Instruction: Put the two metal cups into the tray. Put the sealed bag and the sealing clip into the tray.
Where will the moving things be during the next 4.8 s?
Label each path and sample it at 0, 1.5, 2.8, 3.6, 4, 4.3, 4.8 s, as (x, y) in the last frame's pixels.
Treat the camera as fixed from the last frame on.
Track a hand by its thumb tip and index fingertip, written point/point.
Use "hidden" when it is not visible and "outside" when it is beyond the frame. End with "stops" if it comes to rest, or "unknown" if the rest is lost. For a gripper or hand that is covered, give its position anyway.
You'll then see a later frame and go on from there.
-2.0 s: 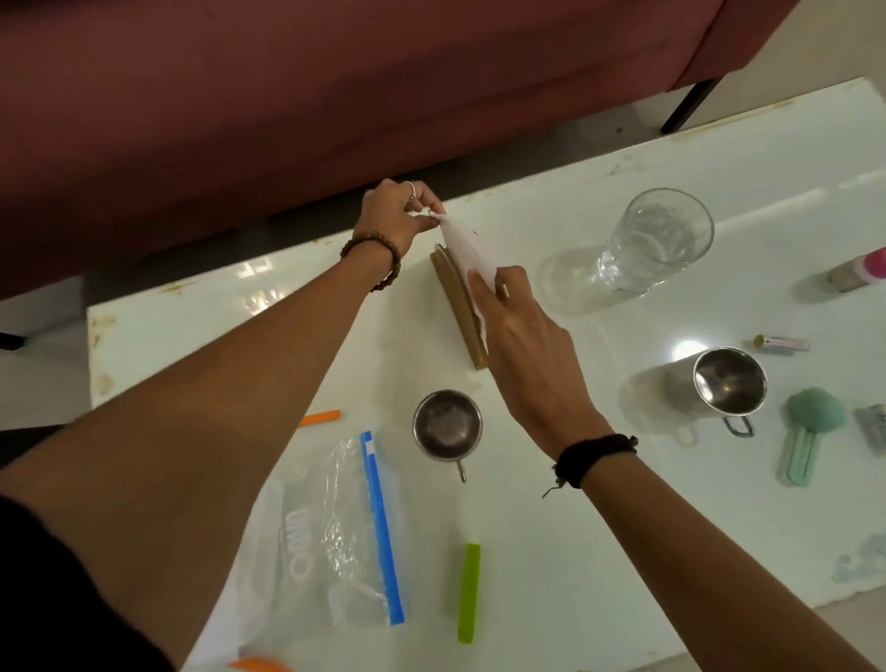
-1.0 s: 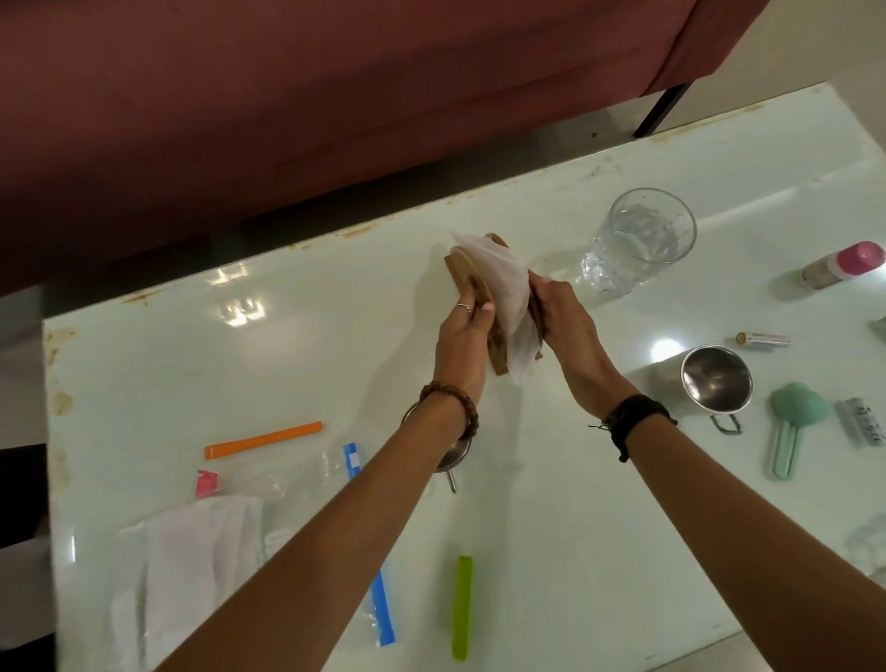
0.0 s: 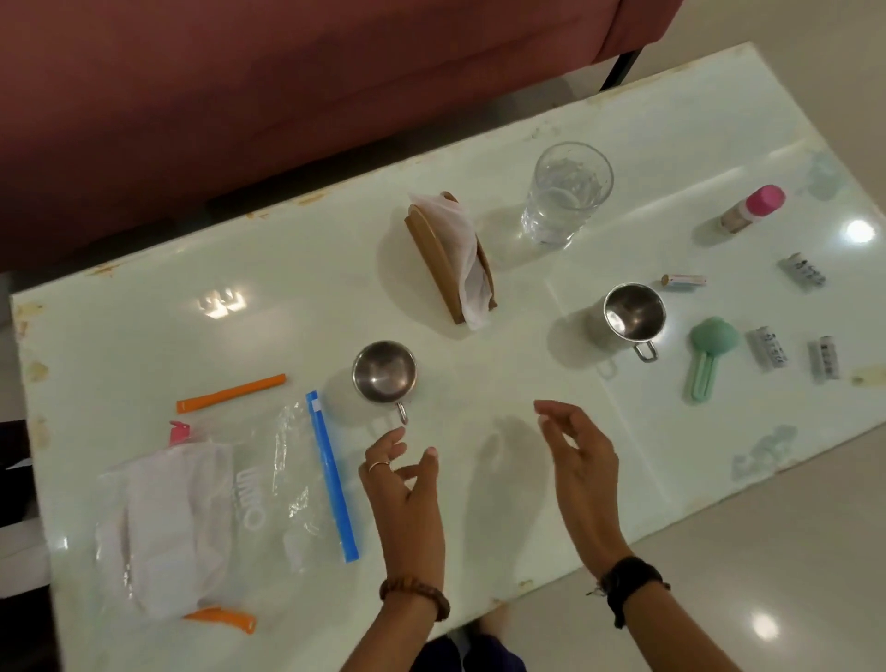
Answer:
small steel cup: (383, 371) outside outside outside hidden hidden hidden
small steel cup: (634, 313) outside outside outside stops
left hand: (426, 444)/(407, 422) outside outside outside (200, 643)/(205, 609) (280, 619)/(280, 577) (325, 603)/(340, 535)
right hand: (545, 418)/(531, 404) (24, 595)/(7, 627) outside outside (258, 569)/(246, 558) (410, 538)/(403, 532) (388, 529)/(388, 512)

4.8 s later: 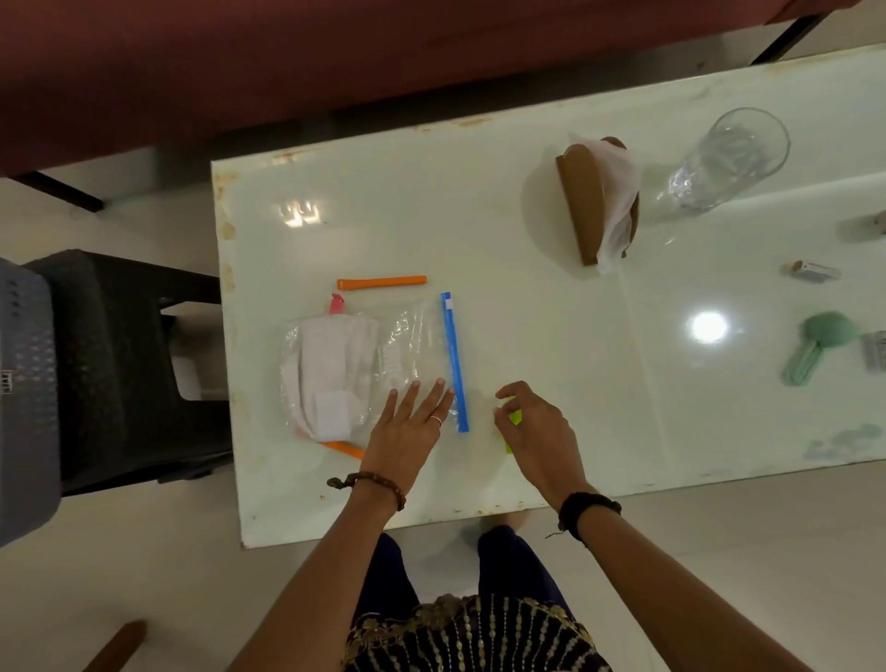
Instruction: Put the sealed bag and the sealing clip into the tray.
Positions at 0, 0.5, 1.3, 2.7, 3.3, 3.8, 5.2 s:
clear zip bag with blue seal: (371, 369) (376, 384) (361, 397) (303, 249) outside outside outside
left hand: (427, 454)/(446, 407) (430, 422)/(440, 387) (378, 310)/(389, 298) (138, 211)/(141, 213) outside outside (2, 388)/outside
right hand: (498, 406)/(497, 395) (444, 390)/(457, 370) (381, 329)/(396, 317) (378, 252)/(369, 237) outside outside (64, 340)/(47, 332)

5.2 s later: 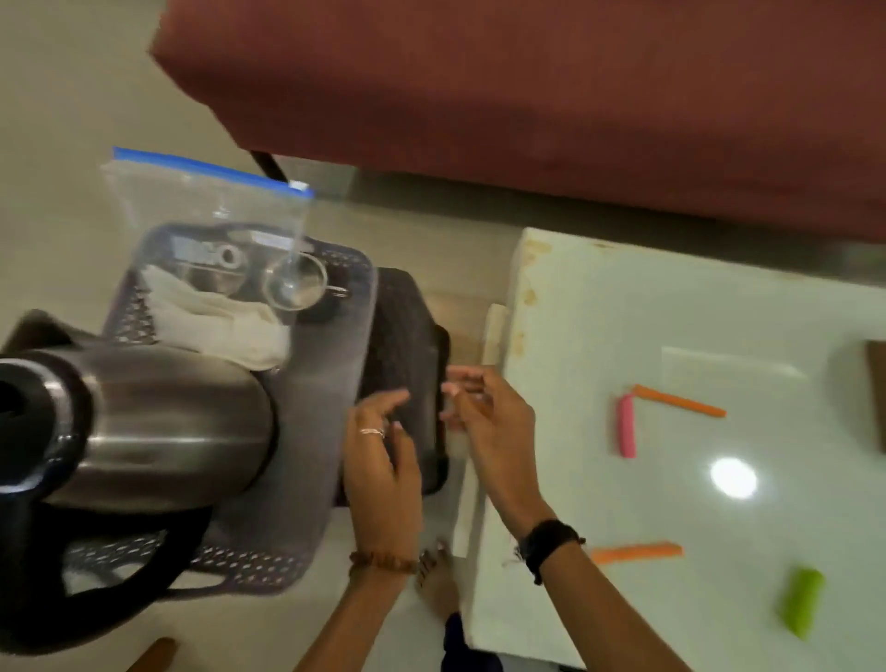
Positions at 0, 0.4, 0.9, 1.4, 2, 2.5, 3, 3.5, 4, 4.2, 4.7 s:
orange sealing clip: (680, 402) (680, 402) (691, 420) (534, 459) (312, 390) (311, 398) stops
orange sealing clip: (634, 553) (634, 553) (646, 548) (494, 474) (297, 403) (313, 415) stops
pink sealing clip: (626, 425) (626, 425) (626, 425) (626, 425) (626, 425) (626, 425) (631, 419) (597, 429) (285, 446) (282, 460) (279, 470)
green sealing clip: (802, 601) (802, 601) (802, 601) (802, 601) (802, 601) (802, 601) (807, 590) (651, 473) (300, 461) (297, 468) hidden
left hand: (398, 421)/(409, 391) (643, 559)/(635, 508) (642, 554)/(637, 548) (503, 477)/(500, 477) (282, 416)/(271, 408) (612, 489)/(616, 485) (636, 439)/(644, 413) (612, 442)/(612, 428) (280, 470)/(275, 452) (289, 452)/(286, 436) (663, 490)/(672, 477)
right hand: (455, 386)/(447, 373) (719, 448)/(707, 439) (730, 440)/(717, 431) (547, 491)/(549, 492) (304, 421)/(302, 420) (664, 496)/(660, 487) (811, 596)/(823, 580) (661, 463)/(689, 432) (293, 433)/(308, 405) (294, 435)/(301, 409) (700, 480)/(695, 473)

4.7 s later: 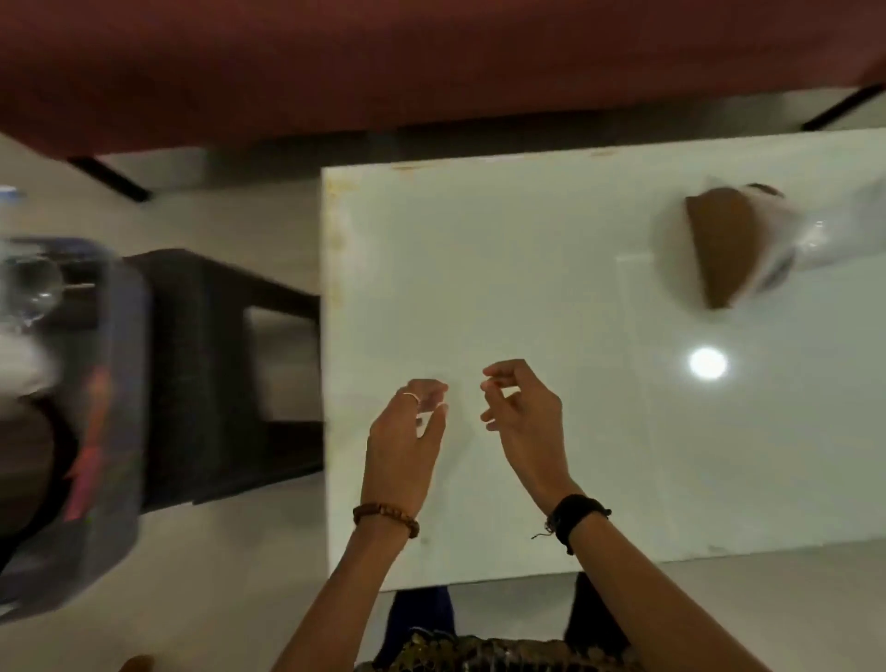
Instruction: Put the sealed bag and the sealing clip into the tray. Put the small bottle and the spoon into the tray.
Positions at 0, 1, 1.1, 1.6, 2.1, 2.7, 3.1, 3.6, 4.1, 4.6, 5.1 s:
mint green spoon: outside outside outside outside (824, 351) (104, 430) (17, 429) (50, 395) (62, 412) stops
small bottle with pink cap: outside outside outside outside outside (147, 373) (19, 363) (66, 347) stops
left hand: (445, 403)/(452, 388) outside outside outside (856, 359)/(879, 311) (129, 440)/(55, 421) outside (62, 398)/(35, 372) (489, 403)/(502, 388) outside outside
right hand: (490, 383)/(483, 378) outside outside outside outside (121, 403)/(140, 357) (1, 376)/(20, 345) (48, 350)/(46, 321) (507, 386)/(501, 387) outside outside

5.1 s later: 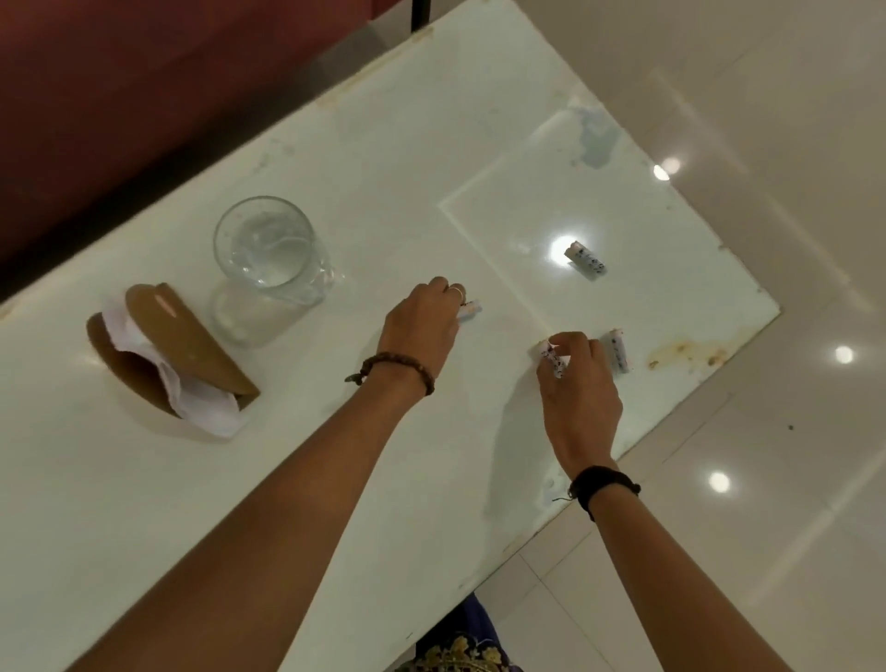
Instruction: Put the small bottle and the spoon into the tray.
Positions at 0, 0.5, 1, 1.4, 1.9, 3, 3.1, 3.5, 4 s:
white battery: (465, 310) (100, 513) outside outside outside hidden hidden hidden hidden
white battery: (554, 360) (184, 522) outside outside outside hidden hidden hidden hidden
white battery: (616, 351) (616, 351) hidden hidden hidden (616, 344) (618, 345) (557, 381) outside
white battery: (586, 259) (586, 259) (586, 259) (586, 259) (586, 259) (586, 259) (592, 264) (508, 364) outside
left hand: (463, 303)/(457, 295) (137, 498)/(133, 493) outside outside outside (548, 293)/(627, 237) (550, 279)/(608, 240) (531, 357)/(520, 359) outside
right hand: (548, 359)/(550, 344) (168, 507)/(168, 476) outside outside outside (633, 344)/(634, 336) (631, 343)/(643, 325) (554, 378)/(567, 357) outside

